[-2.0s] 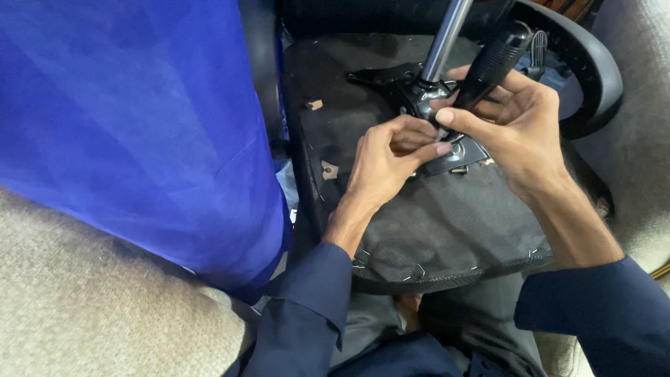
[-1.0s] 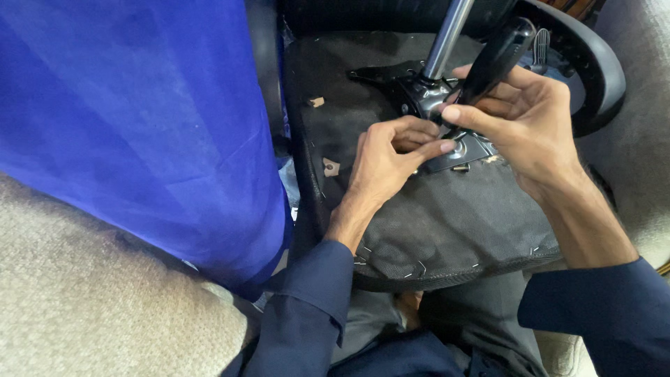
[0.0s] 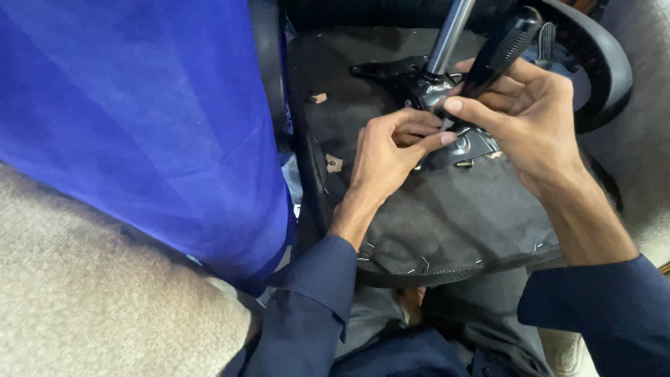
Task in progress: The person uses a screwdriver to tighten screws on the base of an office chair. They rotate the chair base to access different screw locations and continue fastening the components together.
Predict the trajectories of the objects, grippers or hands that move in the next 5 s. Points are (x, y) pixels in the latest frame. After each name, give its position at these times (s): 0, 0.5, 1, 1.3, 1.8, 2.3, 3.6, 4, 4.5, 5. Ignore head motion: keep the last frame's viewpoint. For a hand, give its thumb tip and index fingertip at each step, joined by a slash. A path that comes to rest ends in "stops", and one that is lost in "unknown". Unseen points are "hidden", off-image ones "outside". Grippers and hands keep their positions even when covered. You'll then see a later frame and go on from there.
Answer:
black-handled screwdriver: (478, 80) (471, 79) (469, 78) (464, 74) (464, 73) (469, 73) (473, 79) (468, 75) (473, 73) (467, 73)
right hand: (456, 98)/(458, 64) (451, 101)/(459, 59) (450, 101)/(458, 59) (465, 96)/(459, 57) (468, 93)/(466, 54) (462, 91)/(460, 53) (460, 97)/(461, 59) (466, 96)/(464, 61) stops

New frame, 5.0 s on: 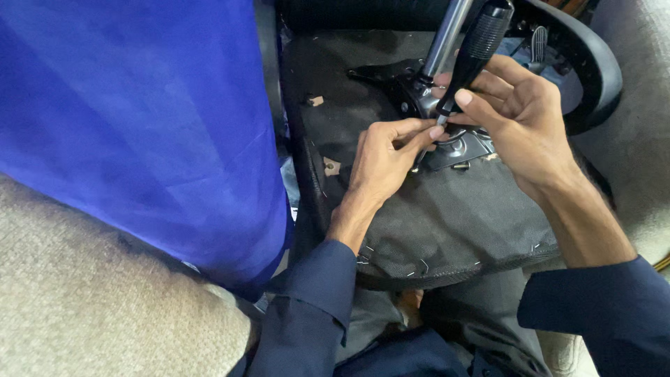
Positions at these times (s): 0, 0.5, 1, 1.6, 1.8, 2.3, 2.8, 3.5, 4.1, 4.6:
right hand: (467, 96)/(462, 62) (463, 98)/(457, 66) (459, 97)/(453, 62) (465, 93)/(459, 69) (454, 106)/(459, 68) (457, 102)/(459, 62) (452, 107)/(457, 66) (465, 97)/(460, 61) (457, 95)/(455, 56) (459, 97)/(458, 59)

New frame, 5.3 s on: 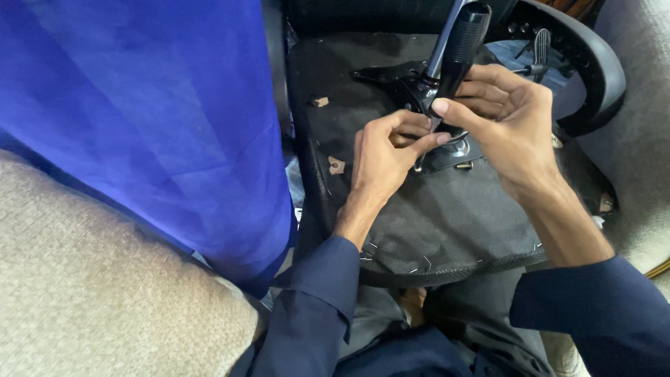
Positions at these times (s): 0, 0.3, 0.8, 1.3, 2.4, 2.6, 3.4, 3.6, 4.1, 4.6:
black-handled screwdriver: (452, 80) (467, 77) (464, 72) (474, 78) (480, 77) (482, 79) (477, 80) (471, 80) (468, 77) (462, 75)
left hand: (443, 138)/(430, 124) (444, 136)/(439, 124) (441, 134)/(437, 124) (444, 139)/(440, 130) (443, 142)/(441, 130) (445, 140)/(438, 121) (443, 140)/(440, 128) (448, 146)/(438, 125) (450, 140)/(441, 121) (448, 132)/(442, 118)
right hand: (443, 106)/(451, 73) (455, 101)/(448, 69) (460, 96)/(453, 67) (454, 102)/(451, 69) (468, 96)/(468, 61) (457, 100)/(466, 62) (465, 93)/(462, 62) (455, 101)/(458, 73) (458, 102)/(460, 67) (456, 100)/(462, 57)

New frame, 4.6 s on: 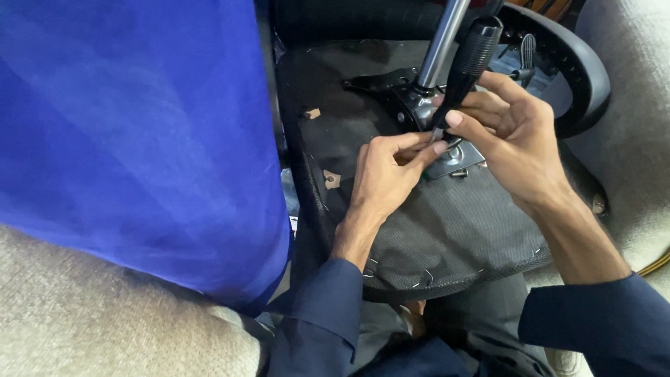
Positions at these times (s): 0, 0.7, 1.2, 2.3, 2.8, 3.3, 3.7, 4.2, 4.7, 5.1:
black-handled screwdriver: (459, 88) (468, 93) (466, 97) (480, 99) (468, 95) (470, 95) (474, 100) (471, 97) (465, 95) (476, 99)
left hand: (447, 144)/(440, 129) (442, 152)/(436, 132) stops
right hand: (454, 114)/(458, 71) (446, 127)/(448, 89) (445, 135)/(449, 91) (445, 126)/(445, 89) (444, 128)/(442, 96) (444, 130)/(441, 97) (447, 128)/(449, 94) (450, 125)/(457, 87) (452, 125)/(458, 86) (460, 119)/(455, 83)

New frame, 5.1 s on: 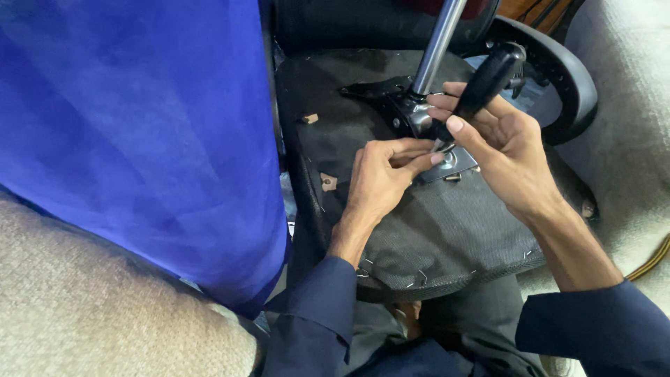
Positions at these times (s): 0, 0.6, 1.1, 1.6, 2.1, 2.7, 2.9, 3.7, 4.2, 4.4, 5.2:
black-handled screwdriver: (470, 105) (459, 99) (459, 98) (458, 95) (462, 92) (471, 102) (472, 104) (471, 99) (466, 98) (466, 105) (458, 98)
right hand: (454, 123)/(449, 89) (447, 128)/(447, 91) (452, 125)/(445, 95) (450, 123)/(448, 87) (460, 115)/(462, 73) (456, 120)/(457, 86) (448, 127)/(452, 97) (451, 126)/(452, 95) (448, 133)/(450, 96) (440, 138)/(444, 104) (448, 129)/(444, 90)

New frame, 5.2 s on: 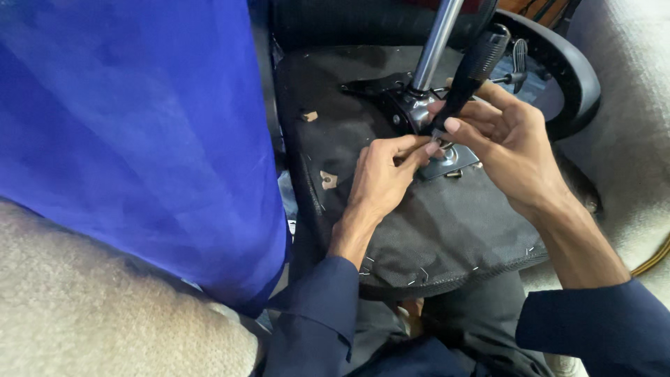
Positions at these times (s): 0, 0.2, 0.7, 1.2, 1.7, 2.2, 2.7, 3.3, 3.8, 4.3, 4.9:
black-handled screwdriver: (461, 92) (473, 95) (472, 95) (481, 99) (475, 95) (468, 93) (468, 95) (473, 96) (484, 99) (529, 117) (508, 144)
left hand: (435, 146)/(437, 140) (440, 150)/(433, 136) (440, 149)/(436, 138) (441, 153)/(439, 142) (440, 151)/(436, 140) (438, 151)/(435, 139) (438, 153)/(434, 143) (437, 149)/(436, 140) (449, 152)/(441, 140) (434, 168)/(405, 119) (414, 157)/(409, 133)
right hand: (450, 124)/(447, 84) (445, 129)/(455, 93) (450, 124)/(459, 94) (452, 123)/(460, 95) (453, 118)/(469, 80) (450, 120)/(458, 92) (443, 124)/(454, 86) (446, 124)/(455, 102) (460, 113)/(471, 93) (529, 94)/(503, 112) (489, 115)/(479, 128)

